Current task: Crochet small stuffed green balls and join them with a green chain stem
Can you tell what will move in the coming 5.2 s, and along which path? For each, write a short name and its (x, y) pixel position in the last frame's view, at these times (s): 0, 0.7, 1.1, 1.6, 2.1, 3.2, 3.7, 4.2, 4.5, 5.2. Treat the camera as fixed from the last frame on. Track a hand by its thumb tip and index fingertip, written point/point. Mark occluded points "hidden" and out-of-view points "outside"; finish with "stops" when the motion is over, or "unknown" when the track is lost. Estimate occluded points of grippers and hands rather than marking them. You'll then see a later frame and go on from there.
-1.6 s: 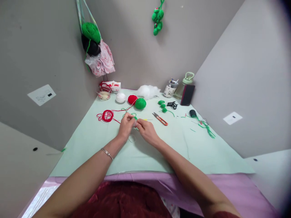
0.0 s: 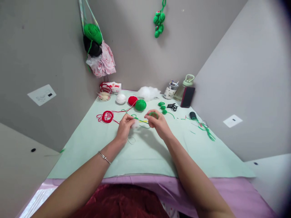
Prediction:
left hand: (136, 120)/(132, 120) (141, 120)/(136, 120) (137, 121)/(133, 121) (139, 122)/(133, 121) (137, 117)/(134, 120) (140, 122)/(134, 120) (136, 120)/(134, 119) (138, 121)/(137, 119) (141, 121)/(140, 119) (138, 121)/(135, 121)
right hand: (146, 116)/(147, 116) (141, 120)/(142, 125) (136, 125)/(138, 128) (138, 126)/(139, 129) (139, 122)/(142, 126) (139, 124)/(139, 128) (143, 118)/(145, 123) (137, 123)/(139, 128) (140, 120)/(144, 127) (137, 124)/(139, 127)

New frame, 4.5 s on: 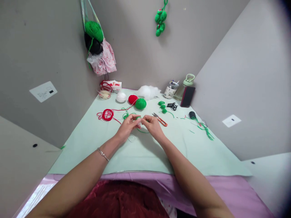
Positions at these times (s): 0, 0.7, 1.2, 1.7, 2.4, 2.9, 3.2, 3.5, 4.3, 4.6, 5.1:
left hand: (141, 119)/(140, 117) (138, 120)/(135, 119) (139, 121)/(135, 119) (139, 118)/(137, 119) (138, 121)/(134, 119) (140, 119)/(136, 119) (138, 120)/(134, 117) (139, 119)/(134, 117) (137, 120)/(133, 118) (139, 119)/(137, 119) (140, 120)/(140, 118)
right hand: (140, 119)/(144, 125) (138, 122)/(139, 126) (138, 123)/(137, 128) (137, 120)/(141, 124) (138, 125)/(139, 126) (139, 121)/(142, 125) (136, 123)/(136, 127) (137, 118)/(139, 125) (135, 124)/(135, 128) (141, 118)/(143, 123) (138, 122)/(141, 126)

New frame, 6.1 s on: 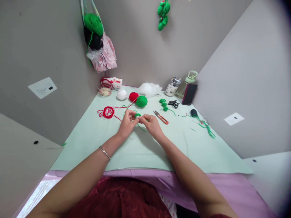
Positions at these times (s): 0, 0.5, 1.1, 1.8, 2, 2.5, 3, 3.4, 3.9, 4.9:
small green crocheted ball with yarn tail: (138, 116) (136, 117) (137, 115) (138, 115) (131, 111) (131, 113) (132, 113) (133, 114) (132, 113) (134, 116)
yellow crochet hook: (144, 118) (144, 118) (144, 118) (144, 118) (144, 118) (144, 118) (147, 119) (143, 121) (145, 123) (151, 125)
left hand: (141, 118)/(135, 114) (139, 118)/(137, 116) (140, 117)/(139, 112) (140, 116)/(140, 113) (134, 112)/(133, 111) (134, 113)/(134, 111) (135, 114)/(135, 110) (137, 115)/(137, 110) (136, 114)/(136, 111) (138, 116)/(138, 114)
right hand: (139, 116)/(141, 124) (136, 123)/(134, 126) (141, 114)/(143, 116) (137, 119)/(138, 121) (141, 118)/(140, 116) (145, 121)/(140, 119) (145, 118)/(140, 118) (140, 118)/(136, 122) stops

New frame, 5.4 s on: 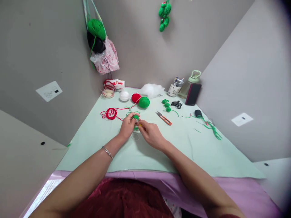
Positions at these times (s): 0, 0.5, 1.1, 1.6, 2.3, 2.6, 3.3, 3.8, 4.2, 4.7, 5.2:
small green crocheted ball with yarn tail: (135, 117) (135, 114) (141, 116) (137, 119) (140, 120) (138, 120) (138, 119) (140, 120) (138, 117) stops
yellow crochet hook: (142, 126) (147, 124) (148, 122) (147, 123) (147, 124) (146, 125) (148, 122) (149, 120) (148, 123) (147, 126) (149, 130)
left hand: (137, 119)/(139, 116) (137, 116)/(138, 112) (142, 117)/(141, 114) (140, 120)/(135, 118) (143, 120)/(139, 119) (141, 120)/(139, 118) (139, 117)/(137, 116) (143, 121)/(140, 118) (141, 118)/(139, 114) (139, 117)/(139, 113) (139, 120)/(137, 116)
right hand: (137, 127)/(138, 128) (143, 119)/(142, 120) (141, 118)/(144, 125) (138, 125)/(138, 130) (143, 121)/(143, 125) (140, 124)/(140, 127) (151, 114)/(150, 118) (145, 121)/(141, 120) (140, 122)/(140, 126) (143, 120)/(143, 125) (142, 123)/(138, 127)

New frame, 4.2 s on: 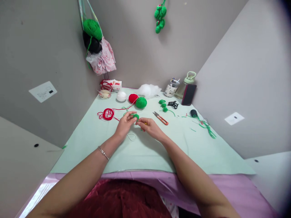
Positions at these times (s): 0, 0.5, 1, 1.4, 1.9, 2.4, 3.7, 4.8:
small green crocheted ball with yarn tail: (136, 117) (135, 117) (135, 118) (135, 118) (136, 119) (134, 115) (138, 119) (129, 118)
yellow crochet hook: (145, 123) (145, 126) (147, 130) (151, 129) (137, 123) (149, 134) (150, 131) (156, 116)
left hand: (138, 118)/(137, 114) (137, 117)/(136, 114) (137, 120)/(135, 117) (139, 120)/(135, 117) (138, 119)/(135, 119) (136, 115)/(136, 113) (139, 116)/(138, 115) (131, 115)/(131, 115)
right hand: (137, 122)/(137, 126) (140, 120)/(140, 125) (139, 123)/(135, 127) (141, 121)/(139, 126) (136, 125)/(136, 128) (137, 127)/(135, 133) (141, 118)/(140, 122) (155, 108)/(152, 105)

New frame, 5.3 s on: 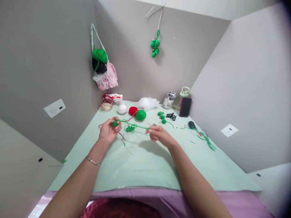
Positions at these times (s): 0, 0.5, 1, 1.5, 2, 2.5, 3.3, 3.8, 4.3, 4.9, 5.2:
small green crocheted ball with yarn tail: (115, 124) (108, 122) (131, 135) (136, 141) (138, 143) (134, 136) (127, 129) (132, 134) (136, 136) stops
yellow crochet hook: (155, 129) (155, 129) (155, 129) (155, 129) (155, 129) (155, 129) (155, 129) (155, 129) (156, 129) (157, 127) (161, 116)
left hand: (118, 120)/(117, 120) (109, 114)/(112, 113) (134, 133)/(135, 132) (139, 140)/(143, 138) (141, 141)/(147, 137) (135, 133)/(140, 130) (129, 127)/(131, 126) (136, 133)/(137, 132) (139, 135)/(140, 133) (139, 132)/(141, 130) (140, 133)/(140, 130)
right hand: (148, 130)/(146, 134) (179, 113)/(173, 118) (141, 135)/(141, 133) (156, 123)/(157, 127) (158, 122)/(156, 119) (145, 128)/(139, 127) (150, 128)/(150, 119) (138, 138)/(137, 141) (157, 123)/(153, 124) (156, 122)/(155, 122) (169, 115)/(170, 116)

